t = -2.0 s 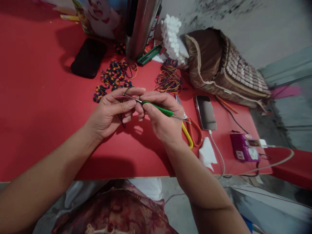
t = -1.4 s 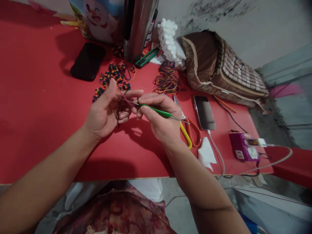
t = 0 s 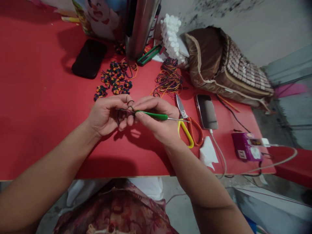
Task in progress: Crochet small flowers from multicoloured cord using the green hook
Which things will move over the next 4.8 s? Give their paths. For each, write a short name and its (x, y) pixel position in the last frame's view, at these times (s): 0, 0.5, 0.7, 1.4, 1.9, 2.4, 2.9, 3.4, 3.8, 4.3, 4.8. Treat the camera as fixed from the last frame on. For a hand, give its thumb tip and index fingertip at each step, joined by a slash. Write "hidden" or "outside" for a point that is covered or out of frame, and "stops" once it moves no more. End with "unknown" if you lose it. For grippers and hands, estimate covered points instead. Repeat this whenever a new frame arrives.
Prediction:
green crochet hook: (152, 115) (154, 113) (156, 112) (155, 113) (153, 112) (154, 112) (153, 111) (156, 108) (155, 110) stops
small crochet piece of multicoloured cord: (133, 112) (135, 110) (136, 109) (135, 110) (135, 109) (136, 110) (135, 110) (137, 105) (136, 109) (135, 113) (136, 111)
left hand: (130, 106)/(131, 108) (132, 103)/(130, 108) (132, 99)/(130, 106) (135, 96)/(132, 106) (134, 101)/(131, 106) (137, 108)/(133, 109) (133, 101)/(131, 106) (132, 96)/(133, 106) (136, 87)/(124, 109) (134, 86)/(124, 109) (138, 88)/(138, 105)
right hand: (134, 115)/(136, 112) (136, 112)/(138, 110) (137, 111)/(138, 109) (137, 111)/(137, 109) (137, 111)/(137, 109) (138, 110)/(139, 108) (136, 110)/(136, 108) (139, 106)/(140, 104) (138, 110)/(139, 105) (138, 112)/(140, 109) (138, 112)/(140, 109)

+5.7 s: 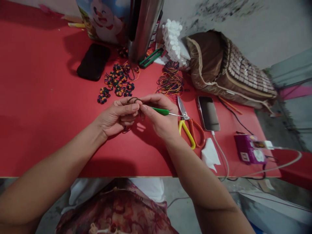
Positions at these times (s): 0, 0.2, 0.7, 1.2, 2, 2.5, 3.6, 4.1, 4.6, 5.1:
green crochet hook: (155, 109) (155, 110) (156, 110) (155, 111) (157, 104) (151, 92) (153, 107) (154, 113) (157, 106) (160, 108)
small crochet piece of multicoloured cord: (139, 109) (139, 109) (140, 107) (139, 106) (137, 101) (130, 99) (133, 106) (136, 103) (137, 102) (137, 107)
left hand: (143, 104)/(138, 106) (143, 103)/(141, 105) (140, 95)/(143, 100) (140, 93)/(143, 98) (141, 91)/(144, 96) (133, 87)/(136, 88) (140, 96)/(141, 99) (142, 94)/(141, 99) (139, 100)/(141, 95) (136, 108)/(140, 99)
right hand: (139, 107)/(141, 100) (139, 107)/(139, 99) (141, 105)/(140, 90) (140, 103)/(137, 90) (145, 98)/(136, 90) (128, 105)/(134, 110) (131, 111)/(133, 111) (140, 108)/(145, 102) (151, 102)/(148, 99) (152, 103)/(149, 105)

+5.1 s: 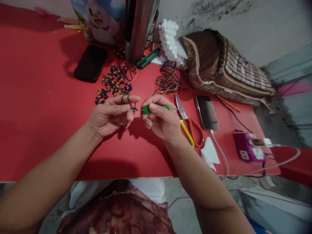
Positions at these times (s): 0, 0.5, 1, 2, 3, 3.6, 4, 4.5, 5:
green crochet hook: (156, 109) (156, 108) (160, 107) (164, 109) (143, 121) (154, 116) (164, 108) (160, 109) (155, 107)
small crochet piece of multicoloured cord: (134, 109) (131, 106) (129, 109) (130, 97) (130, 93) (129, 96) (132, 103) (133, 109) (133, 98)
left hand: (133, 109)/(137, 100) (130, 105)/(133, 93) (132, 102)/(134, 94) (134, 93)/(134, 87) (128, 95)/(128, 83) (130, 94)/(132, 83) (128, 101)/(134, 92) (131, 107)/(138, 99) (131, 99)/(133, 83)
right hand: (148, 104)/(146, 106) (146, 105)/(146, 104) (148, 104)/(147, 105) (147, 103)/(146, 102) (132, 114)/(124, 103) (140, 110)/(135, 106) (150, 103)/(145, 104) (151, 105)/(146, 105) (147, 98)/(144, 97)

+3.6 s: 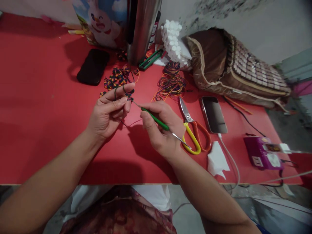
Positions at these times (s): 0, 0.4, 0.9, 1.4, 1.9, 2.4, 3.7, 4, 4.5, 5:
green crochet hook: (156, 120) (166, 111) (162, 113) (157, 110) (156, 111) (157, 111) (158, 115) (163, 115) (159, 112) (163, 112)
small crochet piece of multicoloured cord: (130, 99) (132, 106) (134, 111) (134, 100) (131, 105) (133, 101) (127, 99) (126, 105) (135, 111) (136, 117)
left hand: (130, 96)/(132, 85) (129, 103)/(134, 94) (132, 109)/(139, 101) (132, 101)/(134, 85) (129, 106)/(133, 94) (131, 103)/(134, 88) (120, 104)/(127, 83) (119, 104)/(132, 88) (129, 112)/(140, 98) (133, 114)/(145, 103)
right hand: (141, 113)/(135, 109) (151, 106)/(147, 107) (152, 108)/(147, 108) (148, 101)/(145, 99) (146, 103)/(141, 103) (146, 102)/(143, 100) (145, 111)/(139, 106) (151, 112)/(144, 107) (151, 104)/(144, 105) (153, 104)/(148, 111)

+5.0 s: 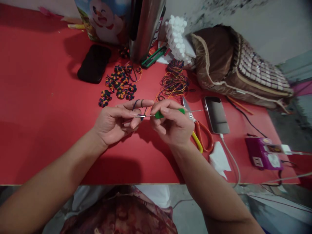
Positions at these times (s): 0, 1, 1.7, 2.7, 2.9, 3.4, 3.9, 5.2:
green crochet hook: (170, 113) (167, 112) (173, 118) (168, 117) (173, 112) (167, 110) (158, 118) (172, 114)
small crochet piece of multicoloured cord: (141, 118) (141, 116) (142, 110) (136, 104) (137, 110) (140, 105) (140, 104) (130, 112)
left hand: (137, 114)/(149, 104) (136, 114)/(148, 98) (142, 107)/(146, 91) (133, 101)/(140, 88) (133, 106)/(143, 95) (136, 108)/(145, 89) (139, 105)/(143, 87) (128, 104)/(143, 91)
right hand: (159, 105)/(154, 112) (157, 102)/(151, 111) (157, 108)/(149, 111) (154, 107)/(146, 109) (160, 102)/(154, 109) (159, 99)/(151, 104) (147, 109)/(142, 106) (165, 103)/(155, 110)

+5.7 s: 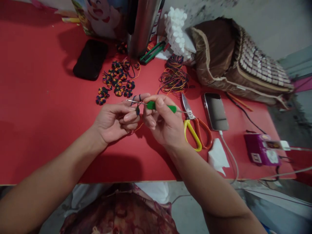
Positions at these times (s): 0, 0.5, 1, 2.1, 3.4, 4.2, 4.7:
green crochet hook: (161, 107) (169, 107) (176, 109) (157, 120) (159, 107) (159, 117) (159, 121)
small crochet piece of multicoloured cord: (137, 111) (136, 114) (137, 110) (135, 101) (134, 102) (138, 104) (137, 105)
left hand: (135, 109)/(145, 99) (134, 111)/(146, 84) (137, 107)/(145, 89) (139, 99)/(136, 74) (131, 100)/(138, 83) (140, 103)/(137, 67) (135, 104)/(135, 67)
right hand: (156, 95)/(146, 102) (160, 96)/(152, 106) (162, 98)/(156, 108) (145, 112)/(136, 108) (150, 96)/(145, 101) (146, 108)/(138, 103) (147, 112)/(140, 106)

